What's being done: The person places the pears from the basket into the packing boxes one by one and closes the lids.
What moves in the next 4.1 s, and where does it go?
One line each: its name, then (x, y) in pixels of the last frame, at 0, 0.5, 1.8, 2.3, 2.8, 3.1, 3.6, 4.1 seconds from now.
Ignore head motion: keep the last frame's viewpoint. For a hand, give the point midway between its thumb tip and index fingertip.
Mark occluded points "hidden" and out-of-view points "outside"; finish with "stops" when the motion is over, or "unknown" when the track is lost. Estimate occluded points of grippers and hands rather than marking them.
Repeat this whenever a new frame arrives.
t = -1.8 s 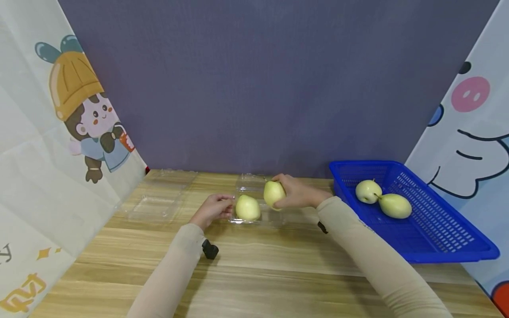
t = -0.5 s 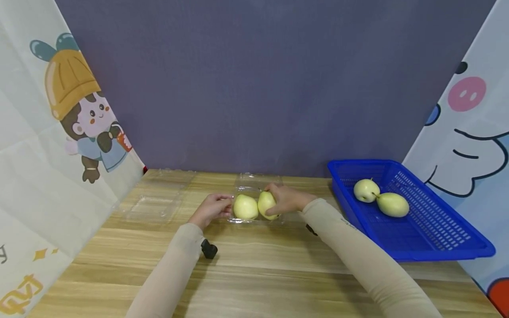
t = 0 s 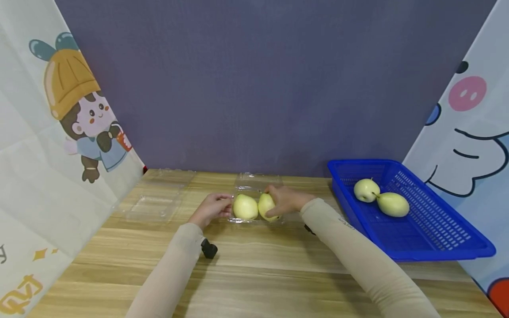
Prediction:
right hand: (267, 206) (267, 204) (278, 193) (293, 184) (322, 179) (337, 169) (357, 171) (378, 185)

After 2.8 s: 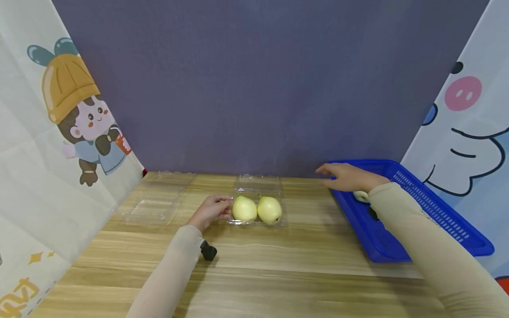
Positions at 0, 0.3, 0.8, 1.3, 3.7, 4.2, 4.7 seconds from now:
elongated yellow pear: (390, 200) (390, 200) (390, 200) (390, 200) hidden (392, 234) (393, 234)
left hand: (233, 202) (236, 198) (237, 198) (233, 202) (226, 211) stops
right hand: (320, 179) (335, 169) (355, 171) (376, 185) unknown

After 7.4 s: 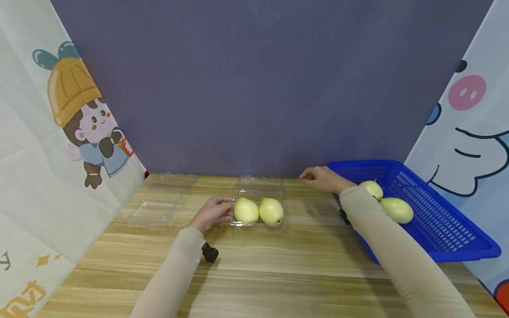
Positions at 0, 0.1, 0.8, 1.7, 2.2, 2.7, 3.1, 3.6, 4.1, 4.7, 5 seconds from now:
right hand: (304, 182) (301, 184) (290, 190) (283, 192) (283, 191) (284, 190) (284, 191) (284, 189) (285, 185) (289, 178) (289, 180)

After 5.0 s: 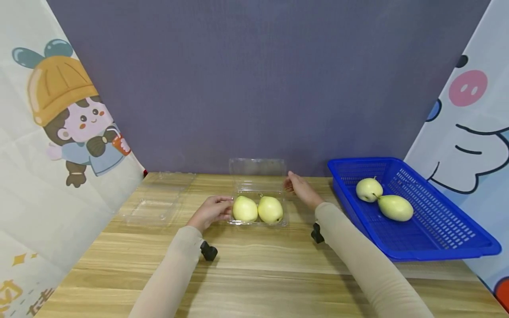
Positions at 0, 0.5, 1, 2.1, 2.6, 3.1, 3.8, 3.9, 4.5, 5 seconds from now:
clear plastic clamshell box: (258, 197) (258, 200) (258, 201) (258, 206) stops
left hand: (234, 203) (234, 204) (234, 203) (235, 203) (234, 203) (234, 203) (234, 203) (234, 203) (229, 207) (229, 213)
right hand: (289, 178) (289, 181) (289, 184) (287, 189) (287, 191) stops

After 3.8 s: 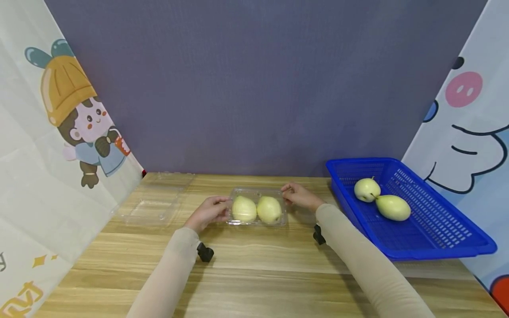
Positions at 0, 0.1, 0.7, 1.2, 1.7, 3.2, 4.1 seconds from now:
left hand: (232, 203) (232, 203) (227, 207) (227, 213) (229, 214) stops
right hand: (284, 193) (284, 193) (284, 193) (284, 193) (284, 194) (286, 210) (285, 227)

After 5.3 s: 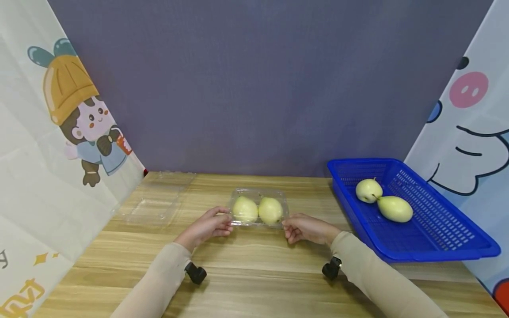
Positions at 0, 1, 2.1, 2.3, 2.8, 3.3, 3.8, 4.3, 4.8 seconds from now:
left hand: (232, 217) (232, 216) (236, 208) (241, 207) (246, 208) stops
right hand: (286, 230) (287, 230) (287, 230) (287, 230) (286, 230) (289, 225) (287, 206) (273, 213) (272, 214)

